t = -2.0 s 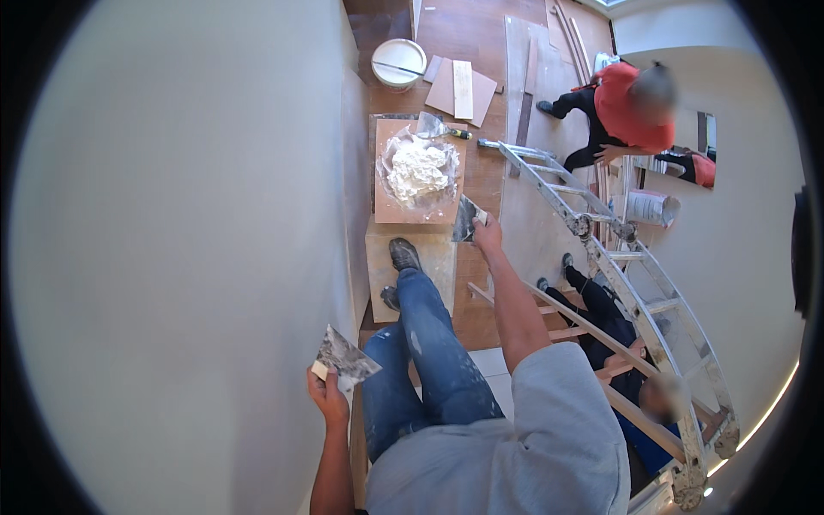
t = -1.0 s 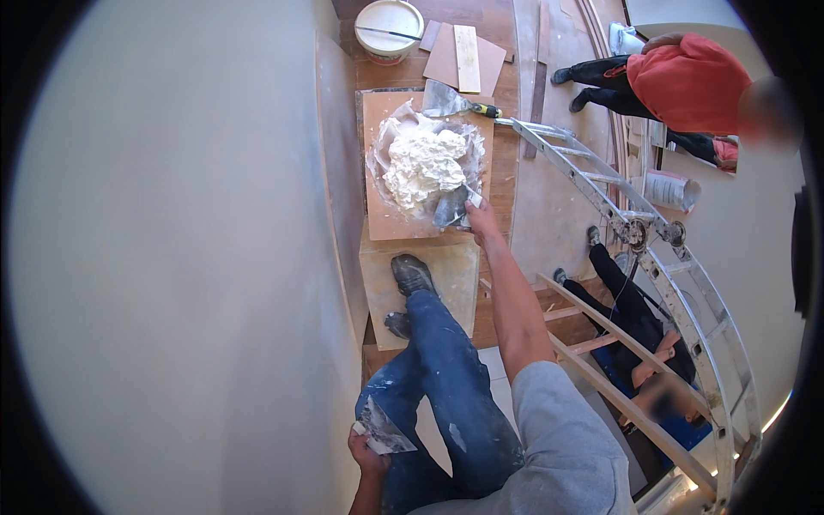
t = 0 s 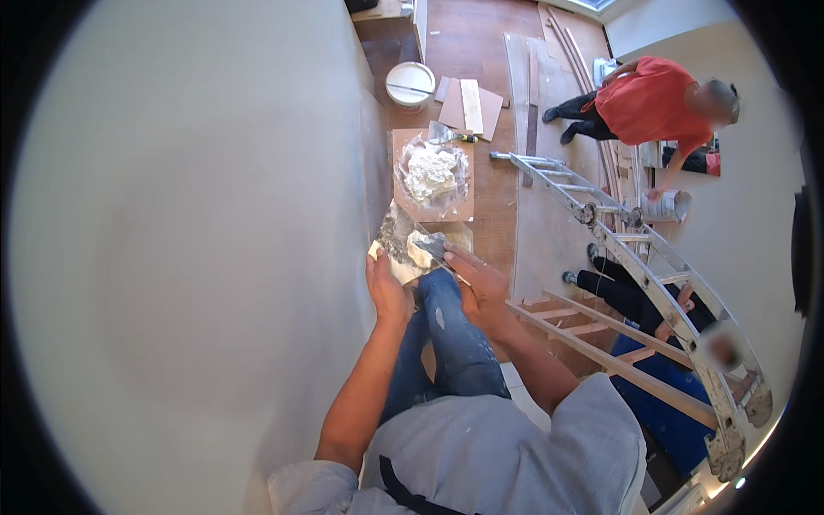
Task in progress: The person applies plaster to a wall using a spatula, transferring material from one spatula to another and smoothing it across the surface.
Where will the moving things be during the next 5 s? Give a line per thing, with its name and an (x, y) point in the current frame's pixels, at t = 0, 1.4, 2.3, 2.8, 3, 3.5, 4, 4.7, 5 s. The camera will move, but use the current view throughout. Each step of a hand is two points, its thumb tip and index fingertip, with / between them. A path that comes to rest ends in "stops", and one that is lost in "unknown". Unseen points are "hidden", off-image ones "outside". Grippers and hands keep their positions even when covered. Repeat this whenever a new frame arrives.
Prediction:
plaster-smeared metal spatula: (397, 239) (332, 451) (275, 397) (275, 367) (276, 365) (260, 327) (263, 265) (271, 326) (266, 318)
plaster-smeared metal spatula: (431, 248) (384, 511) (303, 377) hidden hidden hidden hidden hidden hidden
left hand: (381, 253)/(385, 241) (268, 439)/(283, 410) (224, 389)/(229, 364) (237, 372)/(245, 339) (239, 374)/(245, 340) (235, 332)/(251, 317) (237, 269)/(254, 257) (236, 336)/(251, 315) (239, 324)/(254, 305)
right hand: (461, 272)/(450, 254) (457, 495)/outside (366, 372)/(287, 365) unknown

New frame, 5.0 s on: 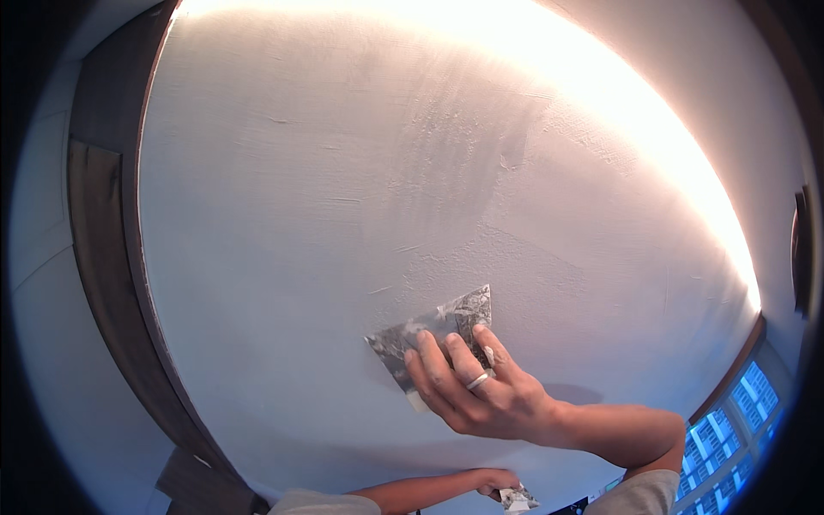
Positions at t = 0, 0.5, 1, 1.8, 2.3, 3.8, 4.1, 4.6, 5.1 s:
plaster-smeared metal spatula: (434, 340) (492, 24) (431, 363) (385, 329) (583, 69) (594, 114) (624, 167) (576, 232) (634, 242)
right hand: (433, 372)/(422, 341) (540, 62)/(521, 31) (438, 385)/(417, 357) (397, 363)/(374, 336) (605, 97)/(593, 61) (615, 161)/(611, 125) (646, 210)/(638, 177) (587, 266)/(583, 233) (648, 289)/(648, 257)

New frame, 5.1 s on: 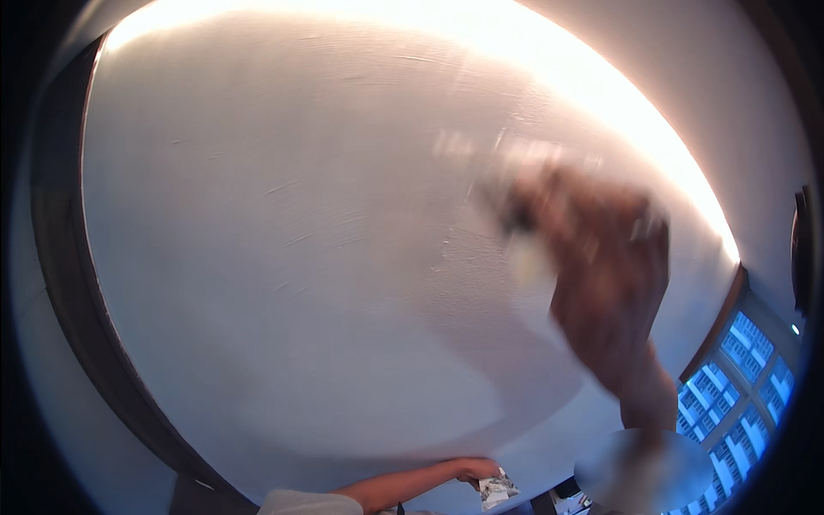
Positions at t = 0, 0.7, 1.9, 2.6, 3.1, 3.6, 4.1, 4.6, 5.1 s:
plaster-smeared metal spatula: (496, 489) (496, 499) (492, 494) (493, 498) (503, 503) (490, 500) (483, 504) stops
plaster-smeared metal spatula: (515, 187) (461, 211) (557, 183) (522, 168) (477, 209) (616, 164) (504, 197) (637, 198) (546, 230)
left hand: (507, 483)/(511, 486) (500, 485)/(503, 488) (499, 480)/(501, 484) (499, 483)/(501, 487) (507, 489)/(509, 493) (494, 485)/(496, 489) (491, 491)/(493, 494) stops
right hand: (552, 242)/(536, 201) (485, 243)/(466, 212) (570, 218)/(561, 193) (555, 197)/(539, 157) (496, 246)/(473, 206) (631, 209)/(623, 175) (533, 235)/(522, 200) (648, 233)/(637, 199) (562, 265)/(554, 236)

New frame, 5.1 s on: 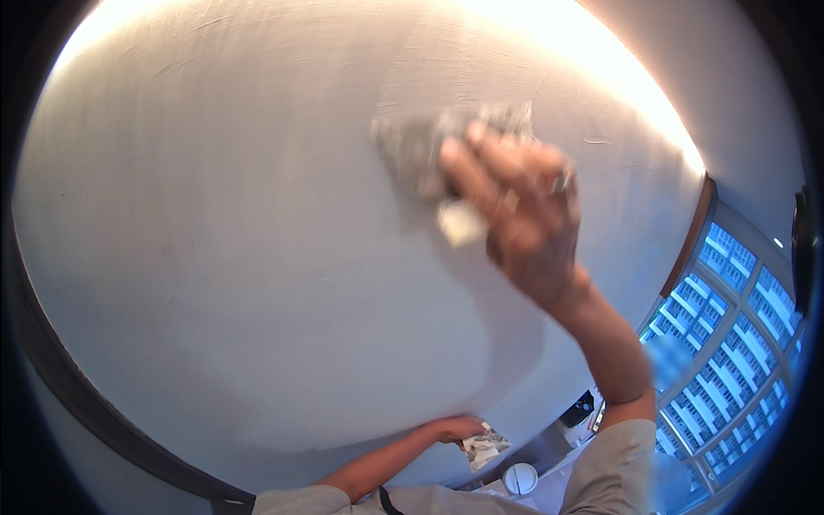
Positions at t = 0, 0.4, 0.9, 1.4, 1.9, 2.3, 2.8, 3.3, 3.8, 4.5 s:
plaster-smeared metal spatula: (484, 447) (476, 450) (515, 432) (506, 442) (503, 432) (505, 433) (494, 437) (500, 437) (504, 436) (495, 434)
plaster-smeared metal spatula: (444, 152) (520, 334) (541, 455) (549, 454) (529, 447) (593, 417) (636, 180) outside outside outside
left hand: (485, 432)/(487, 435) (479, 433)/(481, 437) (504, 417)/(516, 418) (508, 413)/(516, 419) (511, 412)/(519, 416) (499, 409)/(509, 411) (496, 416)/(504, 420) stops
right hand: (474, 186)/(453, 156) (529, 355)/(527, 331) (526, 466)/(545, 451) (572, 464)/(553, 454) (558, 458)/(533, 451) (605, 422)/(595, 411) (655, 211)/(654, 180) outside outside outside

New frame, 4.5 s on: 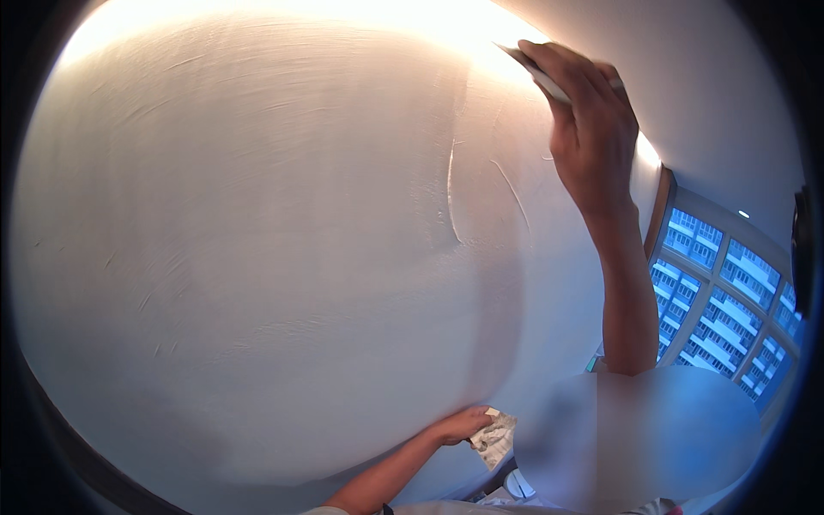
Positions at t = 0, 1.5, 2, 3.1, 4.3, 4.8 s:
plaster-smeared metal spatula: (530, 67) (503, 280) (519, 144) (541, 274) (627, 148) (584, 250)
right hand: (541, 77)/(529, 51) (515, 291)/(511, 274) (542, 169)/(529, 147) (551, 281)/(546, 270) (633, 144)/(631, 132) (597, 262)/(593, 247)

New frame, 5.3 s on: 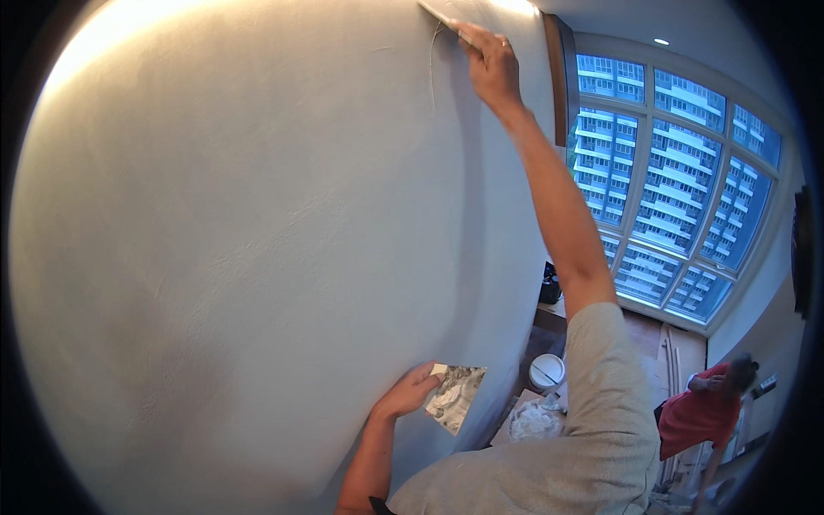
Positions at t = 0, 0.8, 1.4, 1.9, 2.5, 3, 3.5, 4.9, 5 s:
plaster-smeared metal spatula: (440, 17) (510, 43) (350, 85) (503, 67) (486, 74) (401, 129) (517, 132) (314, 366) (282, 257)
right hand: (466, 43)/(454, 25) (510, 37)/(514, 45) (366, 100)/(371, 69) (499, 52)/(503, 68) (492, 87)/(492, 90) (420, 149)/(414, 121) (518, 136)/(519, 142) (349, 376)/(315, 362) (331, 286)/(290, 259)

